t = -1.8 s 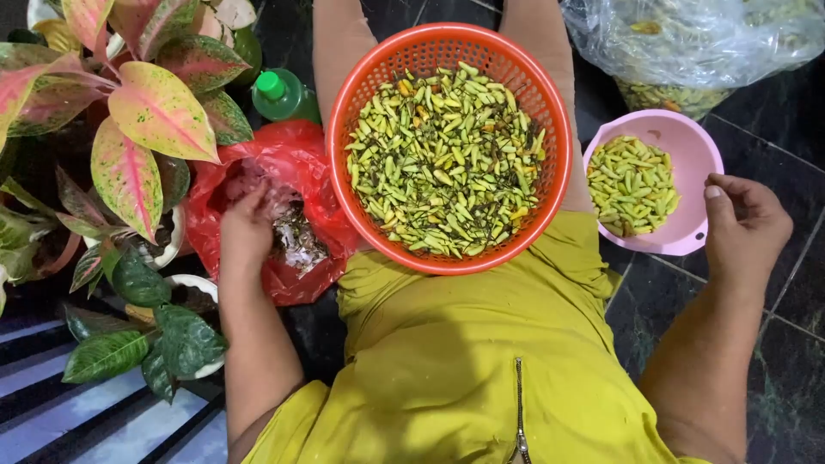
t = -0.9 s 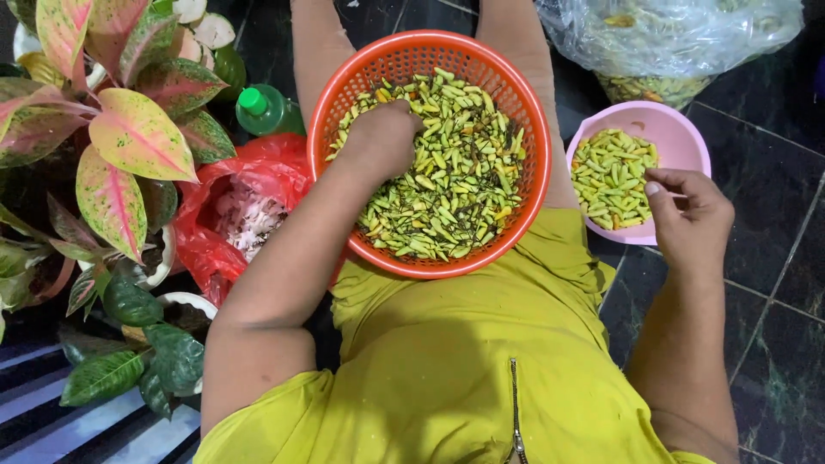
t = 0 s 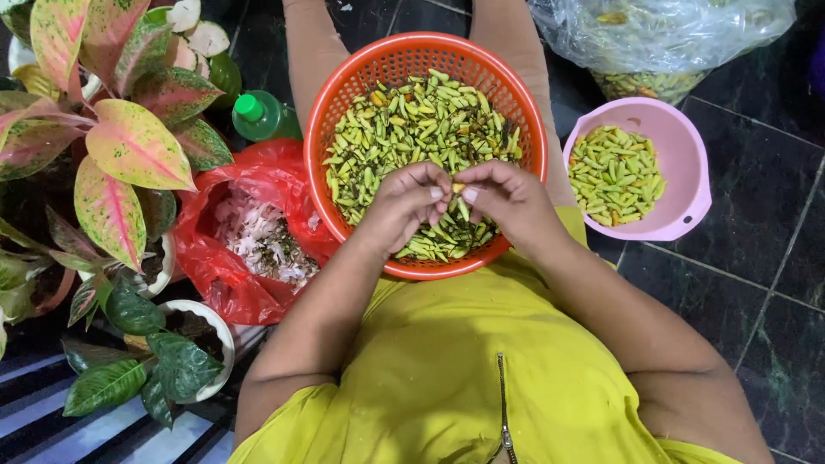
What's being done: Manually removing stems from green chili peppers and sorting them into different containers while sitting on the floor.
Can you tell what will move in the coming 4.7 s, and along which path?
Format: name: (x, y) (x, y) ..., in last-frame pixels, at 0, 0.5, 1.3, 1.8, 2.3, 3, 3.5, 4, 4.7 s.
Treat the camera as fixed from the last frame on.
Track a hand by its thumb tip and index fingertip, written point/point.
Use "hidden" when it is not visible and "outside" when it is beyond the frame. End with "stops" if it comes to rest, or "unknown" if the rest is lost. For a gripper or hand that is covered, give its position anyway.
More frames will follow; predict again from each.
small orange-yellow chili pepper: (458, 188) (461, 187) (464, 193) (508, 194) hidden hidden hidden hidden hidden
green chili pepper: hidden hidden hidden hidden hidden hidden hidden (411, 181) (458, 225)
left hand: (441, 191)/(449, 185) (453, 187)/(455, 180) (453, 192)/(456, 187) (347, 173)/(360, 176) (265, 253)/(252, 219) (385, 185)/(375, 176) (396, 200)/(398, 189) (412, 181)/(415, 179) (451, 219)/(454, 217)
right hand: (470, 196)/(460, 180) (468, 189)/(467, 182) (473, 200)/(476, 189) (515, 195)/(510, 179) (637, 190)/(634, 181) (564, 179)/(560, 173) (495, 197)/(494, 193) (471, 210)/(465, 202) (459, 229)/(467, 225)

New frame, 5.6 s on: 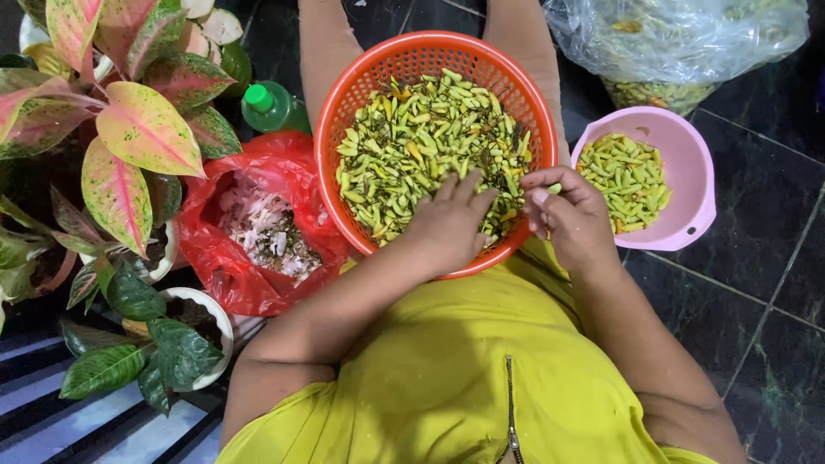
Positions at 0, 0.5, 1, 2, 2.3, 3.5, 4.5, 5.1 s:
green chili pepper: (553, 189) (561, 189) (555, 192) (526, 204) (528, 201) (543, 205) hidden hidden
green chili pepper: hidden hidden hidden (497, 186) (495, 193) (534, 201) hidden hidden
left hand: (482, 233)/(491, 190) (420, 148)/(428, 136) (414, 156)/(416, 150) (482, 205)/(480, 190) (475, 209)/(479, 204) (438, 147)/(438, 144) (468, 200)/(474, 199) (467, 204)/(470, 201)
right hand: (538, 196)/(528, 178) (547, 190)/(537, 179) (538, 192)/(527, 182) (492, 195)/(496, 188) (494, 192)/(493, 189) (538, 186)/(528, 178) (487, 202)/(492, 201) (503, 210)/(496, 208)

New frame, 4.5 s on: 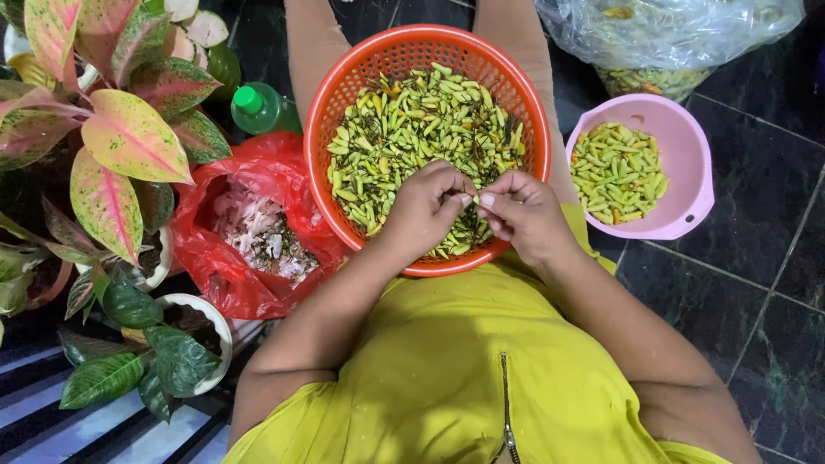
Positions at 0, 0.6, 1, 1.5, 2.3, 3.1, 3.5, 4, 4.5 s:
small bunch of green chili peppers: (474, 200) (483, 213) (474, 224) (476, 199) (680, 173) hidden hidden hidden hidden
small bunch of green chili peppers: hidden hidden hidden hidden hidden hidden hidden (469, 174) (470, 204)
left hand: (463, 197)/(469, 195) (463, 200)/(465, 197) (466, 204)/(470, 201) (465, 198)/(464, 193) (205, 207)/(218, 219) (375, 177)/(383, 160) (451, 172)/(458, 161) (459, 160)/(462, 156) (466, 190)/(470, 183)
right hand: (483, 198)/(488, 196) (499, 205)/(493, 203) (495, 194)/(493, 200) (486, 202)/(488, 197) (686, 159)/(690, 156) (631, 163)/(633, 151) (584, 181)/(575, 175) (493, 191)/(488, 166) (487, 192)/(479, 188)

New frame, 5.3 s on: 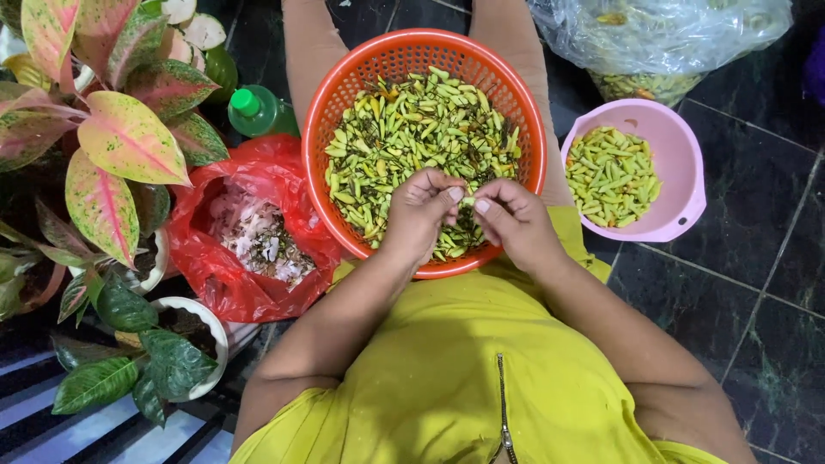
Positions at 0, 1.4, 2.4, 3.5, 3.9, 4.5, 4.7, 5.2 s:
green chili pepper: hidden hidden hidden (478, 234) (523, 206) (502, 197) hidden hidden
left hand: (457, 190)/(456, 185) (489, 167)/(485, 119) (465, 128)/(460, 128) (471, 242)/(468, 240) (436, 153)/(437, 148) (456, 204)/(462, 206) (455, 214)/(453, 218) (421, 187)/(436, 178)
right hand: (481, 201)/(475, 202) (515, 194)/(509, 162) (517, 196)/(511, 171) (480, 231)/(479, 228) (523, 219)/(507, 184) (480, 201)/(488, 164) (478, 221)/(482, 207) (589, 166)/(599, 159)

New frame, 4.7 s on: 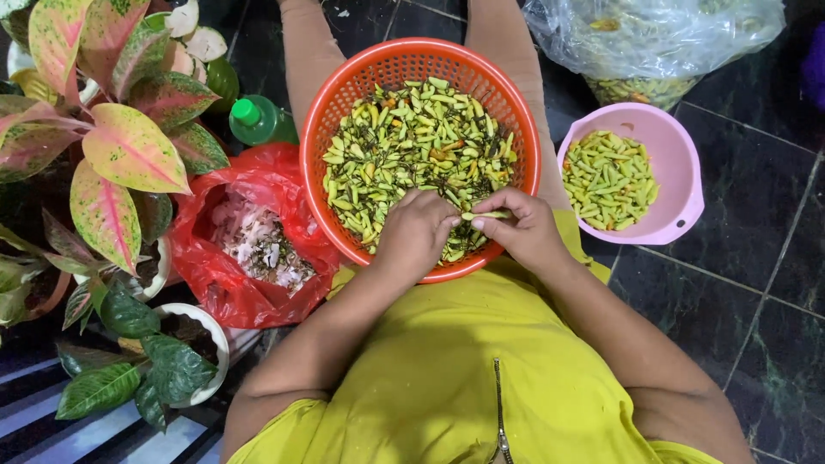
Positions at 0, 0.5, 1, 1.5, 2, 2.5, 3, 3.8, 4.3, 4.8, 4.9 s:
green chili pepper: hidden hidden hidden (473, 201) (481, 248) (476, 235) (556, 179) hidden hidden hidden hidden
small bunch of green chili peppers: hidden hidden hidden hidden hidden hidden hidden hidden (404, 173) (462, 189) (464, 188)
left hand: (455, 218)/(453, 221) (421, 191)/(435, 182) (407, 153)/(417, 149) (463, 194)/(464, 193) (470, 243)/(469, 242) (462, 228)/(465, 227) (342, 205)/(359, 203) (394, 167)/(413, 150) (404, 184)/(415, 169) (445, 201)/(450, 188) (446, 202)/(450, 187)
right hand: (478, 224)/(482, 210) (588, 169)/(598, 163) (583, 171)/(583, 158) (467, 213)/(468, 213) (481, 260)/(485, 272) (472, 243)/(493, 257) (556, 183)/(542, 198) (504, 198)/(503, 173) (496, 209)/(487, 192) (467, 194)/(462, 178) (467, 193)/(465, 179)

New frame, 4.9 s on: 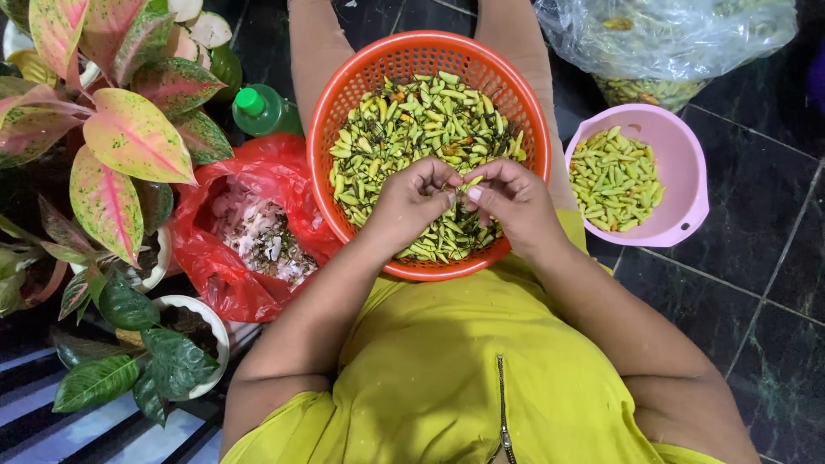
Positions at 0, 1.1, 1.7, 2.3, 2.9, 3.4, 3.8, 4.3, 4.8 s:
small bunch of green chili peppers: (469, 186) (472, 185) (472, 192) (475, 190) (475, 206) (465, 192) (465, 199) (474, 210) (473, 200)
right hand: (472, 191)/(470, 176) (497, 187)/(489, 168) (485, 179)/(482, 179) (480, 185)/(478, 180) (489, 182)/(481, 182) (470, 199)/(470, 200) (473, 208)/(473, 209) (486, 203)/(476, 202) (484, 206)/(489, 197)

